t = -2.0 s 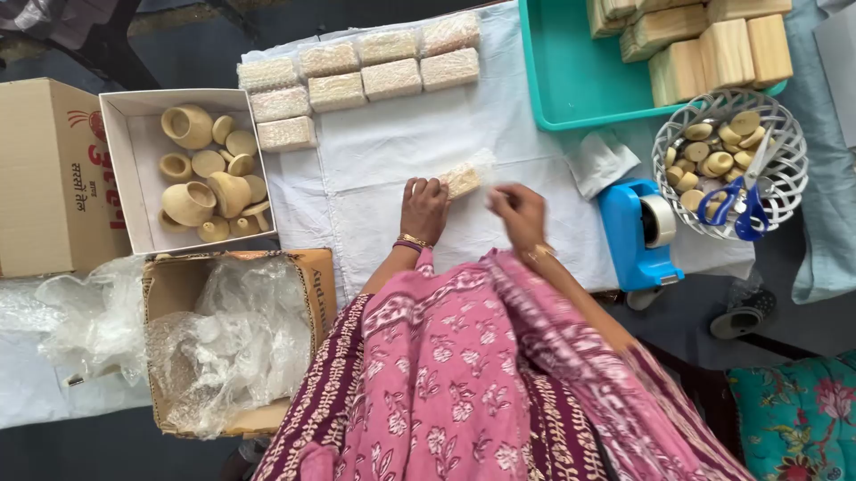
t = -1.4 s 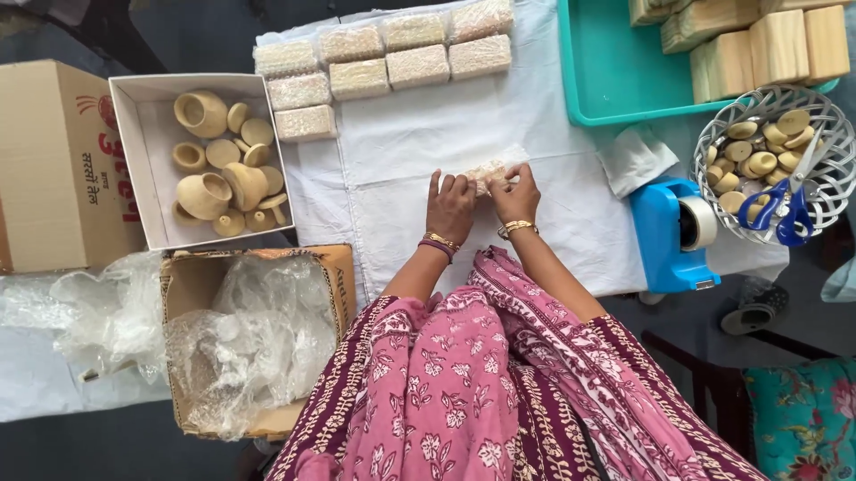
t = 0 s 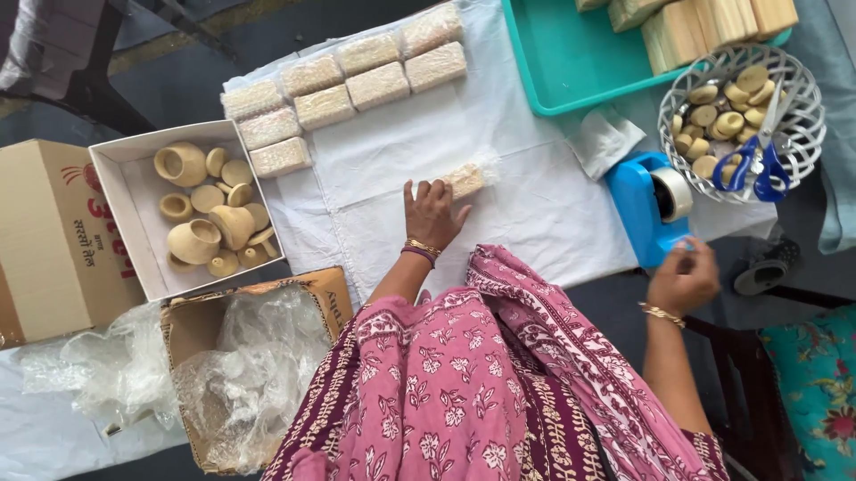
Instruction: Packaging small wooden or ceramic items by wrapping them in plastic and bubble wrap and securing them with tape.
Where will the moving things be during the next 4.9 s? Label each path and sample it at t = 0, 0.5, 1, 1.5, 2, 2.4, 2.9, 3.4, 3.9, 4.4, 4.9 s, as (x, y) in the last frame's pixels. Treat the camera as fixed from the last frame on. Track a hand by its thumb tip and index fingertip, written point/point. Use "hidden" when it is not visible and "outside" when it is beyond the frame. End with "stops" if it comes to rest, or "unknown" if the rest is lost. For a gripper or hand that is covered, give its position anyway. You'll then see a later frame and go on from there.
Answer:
left hand: (465, 205)/(448, 185) (458, 206)/(449, 184) (450, 200)/(447, 182) (456, 204)/(454, 186) (449, 201)/(451, 189) (452, 203)/(454, 188) (453, 200)/(455, 186) (451, 199)/(452, 187) (454, 207)/(453, 184) (449, 212)/(444, 197) (445, 211)/(441, 198)
right hand: (671, 239)/(677, 234) (694, 239)/(699, 235) (698, 269)/(705, 263) (608, 270)/(610, 271) (468, 169)/(477, 177) (475, 186)/(502, 203) (494, 214)/(488, 183) (489, 176)/(476, 156) (535, 196)/(539, 192) (692, 236)/(701, 237) (720, 249)/(720, 250)

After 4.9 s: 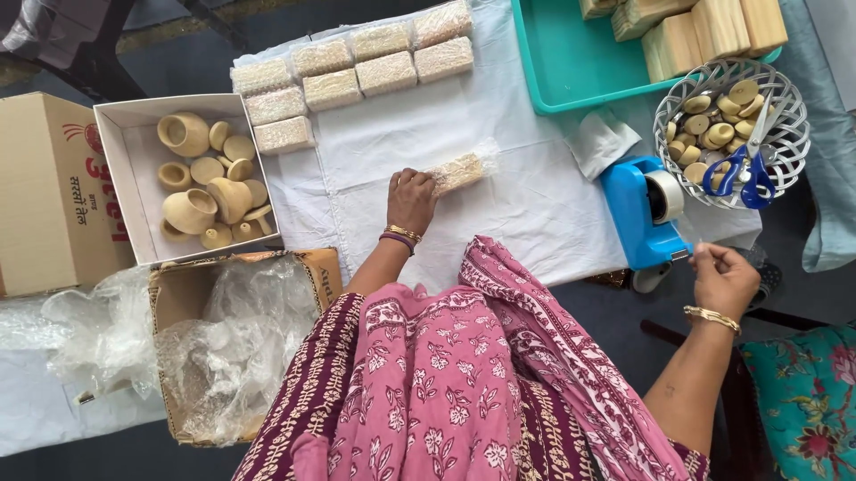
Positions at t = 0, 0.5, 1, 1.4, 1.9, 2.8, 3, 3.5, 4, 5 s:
bubble-wrapped wooden block: (456, 172) (458, 174) (459, 177) (456, 177) (457, 180) (448, 179) (449, 179) (458, 175) (461, 178) (456, 247)
blue tape dispenser: (646, 211) (649, 218) (617, 216) (627, 218) (624, 220) (624, 220) (624, 220) (624, 220) (624, 220) (633, 221)
left hand: (438, 196)/(435, 184) (439, 198)/(437, 187) (440, 199)/(437, 190) (439, 200)/(435, 190) (441, 202)/(438, 193) (440, 197)/(438, 179) (435, 199)/(440, 192) (439, 196)/(444, 187) (442, 197)/(447, 182) (468, 257)/(456, 254)
right hand: (700, 245)/(700, 247) (645, 278)/(679, 271) (588, 260)/(626, 263) (618, 256)/(661, 250) (574, 237)/(574, 234) (448, 180)/(465, 170) (455, 183)/(467, 172) (466, 205)/(459, 173) (474, 225)/(459, 193) (614, 267)/(683, 222)

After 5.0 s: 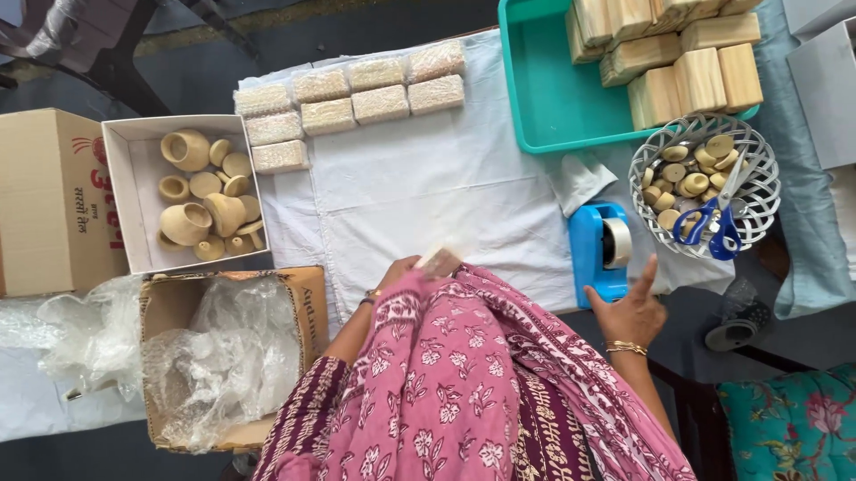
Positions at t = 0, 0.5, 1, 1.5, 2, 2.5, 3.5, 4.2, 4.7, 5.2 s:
bubble-wrapped wooden block: (437, 265) (437, 279) (417, 258) (444, 213) (436, 218) (421, 229) stops
blue tape dispenser: (602, 253) (604, 261) (578, 218) stops
left hand: (449, 275)/(438, 271) (440, 295)/(434, 288) (425, 272)/(421, 265) (457, 228)/(455, 225) (454, 230)/(435, 221) (437, 239)/(411, 220) (414, 224)/(413, 222) (418, 224)/(412, 214) (420, 229)/(419, 222) (427, 242)/(426, 227)
right hand: (588, 292)/(654, 253) (601, 302)/(640, 276) (551, 244)/(602, 201) (627, 315)/(597, 259) (617, 261)/(596, 205) (508, 227)/(492, 162) (424, 226)/(423, 212) (431, 226)/(429, 218) stops

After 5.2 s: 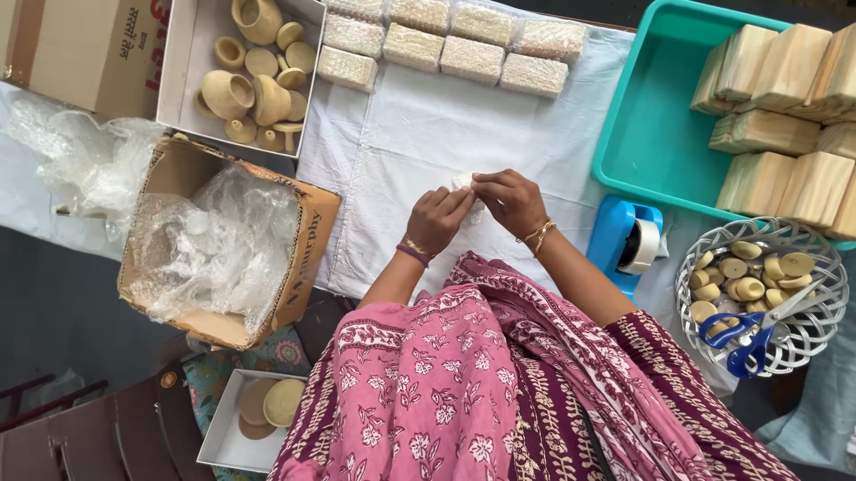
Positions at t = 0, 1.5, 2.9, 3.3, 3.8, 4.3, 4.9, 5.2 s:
bubble-wrapped wooden block: (463, 186) (471, 189) (465, 182) (459, 184) (473, 189) (485, 176) (492, 189) (491, 188)
left hand: (461, 207)/(468, 192) (479, 192)/(470, 170) (475, 185)/(463, 174) (467, 187)/(461, 178) (457, 166)/(466, 177) (439, 174)/(461, 165) (469, 195)/(446, 156) (483, 186)/(478, 179)
right hand: (477, 193)/(473, 185) (644, 300)/(642, 303) (470, 182)/(474, 185) (464, 183)/(471, 185) (475, 197)/(499, 193) (485, 203)/(505, 164) (489, 205)/(492, 181) (485, 205)/(491, 178)

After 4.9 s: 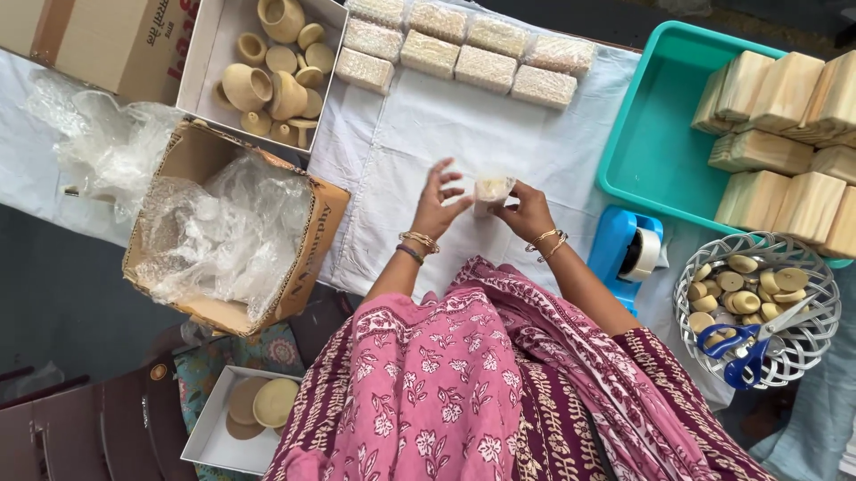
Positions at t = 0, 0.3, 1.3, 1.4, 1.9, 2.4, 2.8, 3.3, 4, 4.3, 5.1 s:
left hand: (471, 196)/(450, 158) (484, 189)/(478, 183) (484, 191)/(484, 174) (487, 193)/(483, 175) (492, 200)/(490, 176) (489, 188)/(487, 184) (481, 193)/(481, 186) (480, 192)/(478, 179) (487, 202)/(485, 187) (480, 198)/(484, 191) (487, 212)/(486, 195)
right hand: (489, 208)/(492, 185) (486, 207)/(492, 181) (493, 191)/(498, 186) (494, 190)/(500, 190) (494, 187)/(506, 183) (491, 197)/(503, 185) (490, 201)/(492, 180) (497, 198)/(495, 189) (489, 204)/(490, 192) stops

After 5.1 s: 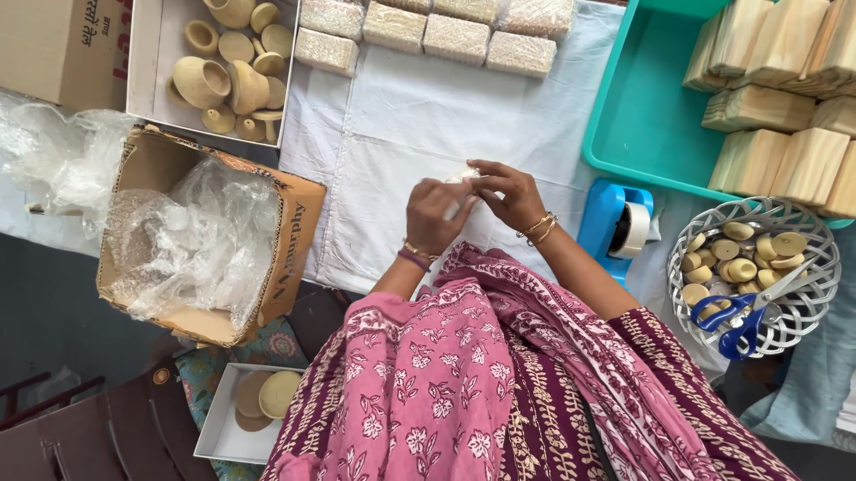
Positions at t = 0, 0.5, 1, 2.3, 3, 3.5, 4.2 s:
bubble-wrapped wooden block: (465, 180) (464, 185) (460, 181) (472, 184) (470, 179) (468, 181) (457, 202)
left hand: (467, 202)/(465, 184) (475, 192)/(470, 175) (461, 169)/(452, 162) (481, 184)/(468, 161) (479, 190)/(468, 162) (477, 183)/(469, 165) (434, 233)/(448, 185)
right hand: (476, 194)/(465, 184) (478, 195)/(474, 183) (621, 246)/(659, 236) (492, 200)/(491, 210) (481, 180)/(485, 193) (477, 193)/(494, 203) (475, 233)/(483, 178)

